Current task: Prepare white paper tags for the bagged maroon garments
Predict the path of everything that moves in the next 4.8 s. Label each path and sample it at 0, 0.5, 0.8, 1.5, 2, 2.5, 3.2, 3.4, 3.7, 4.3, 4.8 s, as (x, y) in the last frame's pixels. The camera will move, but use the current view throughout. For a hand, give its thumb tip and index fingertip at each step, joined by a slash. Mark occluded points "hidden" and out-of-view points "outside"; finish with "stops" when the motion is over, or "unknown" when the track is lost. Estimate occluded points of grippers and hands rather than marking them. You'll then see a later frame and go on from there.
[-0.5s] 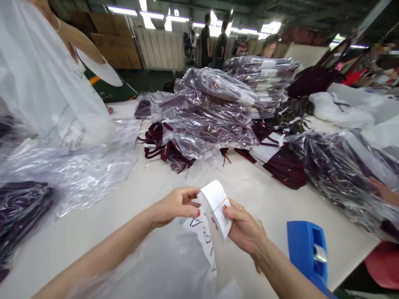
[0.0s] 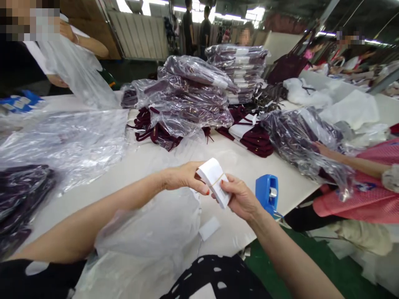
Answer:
stack of white barcode tags: (214, 181) (254, 208) (268, 222) (271, 193) (268, 196) (257, 190) (258, 188) (258, 194) stops
folded white paper slip: (209, 228) (209, 228) (209, 228) (209, 228) (209, 228) (209, 228) (211, 230) (207, 232) (204, 234) (217, 205) (238, 186)
left hand: (209, 193)/(218, 171) (209, 204)/(203, 184) (254, 214)/(252, 208) (262, 193)/(261, 184) (262, 192)/(261, 188) (251, 199)/(252, 195) (227, 236)/(226, 227) (211, 249)/(204, 236) (205, 245)/(199, 241) (218, 210)/(216, 215) (250, 188)/(245, 194)
right hand: (220, 184)/(217, 180) (258, 210)/(255, 208) (271, 227)/(266, 224) (274, 198)/(271, 195) (270, 197)/(266, 196) (259, 191)/(258, 188) (258, 201)/(254, 195) (240, 210)/(235, 207) (216, 231)/(211, 223) (226, 206)/(225, 201) (259, 182)/(256, 171)

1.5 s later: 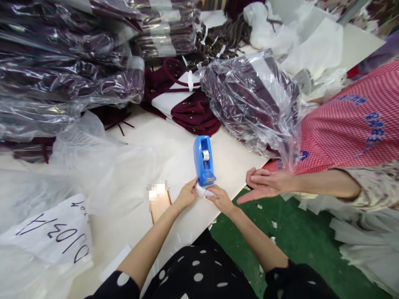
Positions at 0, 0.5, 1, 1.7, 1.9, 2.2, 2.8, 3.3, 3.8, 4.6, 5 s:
stack of white barcode tags: (204, 192) (196, 201) (190, 190) (188, 189) (188, 195) stops
folded white paper slip: (117, 262) (117, 262) (117, 262) (116, 271) (122, 265) (119, 267) (89, 262) (60, 271) (65, 274) outside outside
left hand: (194, 195)/(198, 179) (190, 198)/(190, 190) (176, 209)/(180, 201) (117, 295)/(123, 275) outside/(91, 295) outside/(92, 297) outside outside outside outside unknown
right hand: (207, 199)/(204, 195) (198, 203)/(196, 200) (191, 192)/(194, 186) (183, 211)/(182, 201) (149, 241)/(146, 234) (120, 273)/(113, 265) (59, 297)/(75, 274) outside/(17, 280) outside/(16, 287) outside unknown

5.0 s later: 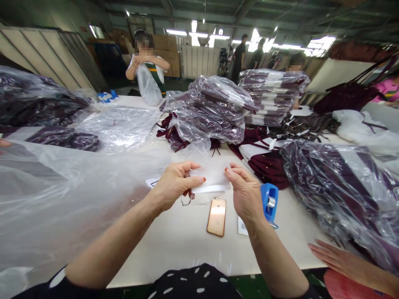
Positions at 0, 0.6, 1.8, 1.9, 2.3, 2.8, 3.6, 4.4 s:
stack of white barcode tags: (242, 226) (242, 226) (242, 226) (242, 226) (242, 226) (242, 226) (245, 216) (248, 210)
folded white paper slip: (208, 177) (200, 163) (173, 163) (170, 163) (150, 157) (169, 179) (183, 212) (183, 212)
left hand: (206, 180)/(204, 172) (192, 162)/(183, 165) (157, 158)/(148, 164) (152, 156)/(144, 164) (131, 148)/(126, 156) (168, 180)/(164, 182) (226, 223)/(231, 217) (240, 228)/(245, 225)
right hand: (227, 172)/(228, 174) (225, 154)/(224, 156) (195, 154)/(197, 158) (191, 154)/(193, 159) (185, 157)/(184, 160) (249, 239)/(248, 235) (241, 224)/(250, 221) (249, 224)/(248, 227)

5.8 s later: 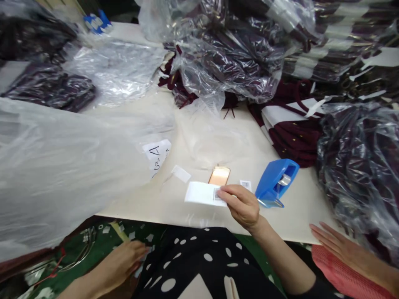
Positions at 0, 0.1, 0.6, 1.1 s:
folded white paper slip: (181, 174) (181, 174) (182, 170) (182, 165)
single white barcode tag: (205, 194) (200, 199) outside hidden
left hand: (142, 251)/(155, 240) (151, 225)/(159, 210) (178, 180)/(182, 168) (175, 145)/(174, 151)
right hand: (227, 197)/(218, 195) (218, 194)/(208, 192) (184, 163)/(181, 158) (196, 160)/(185, 157)

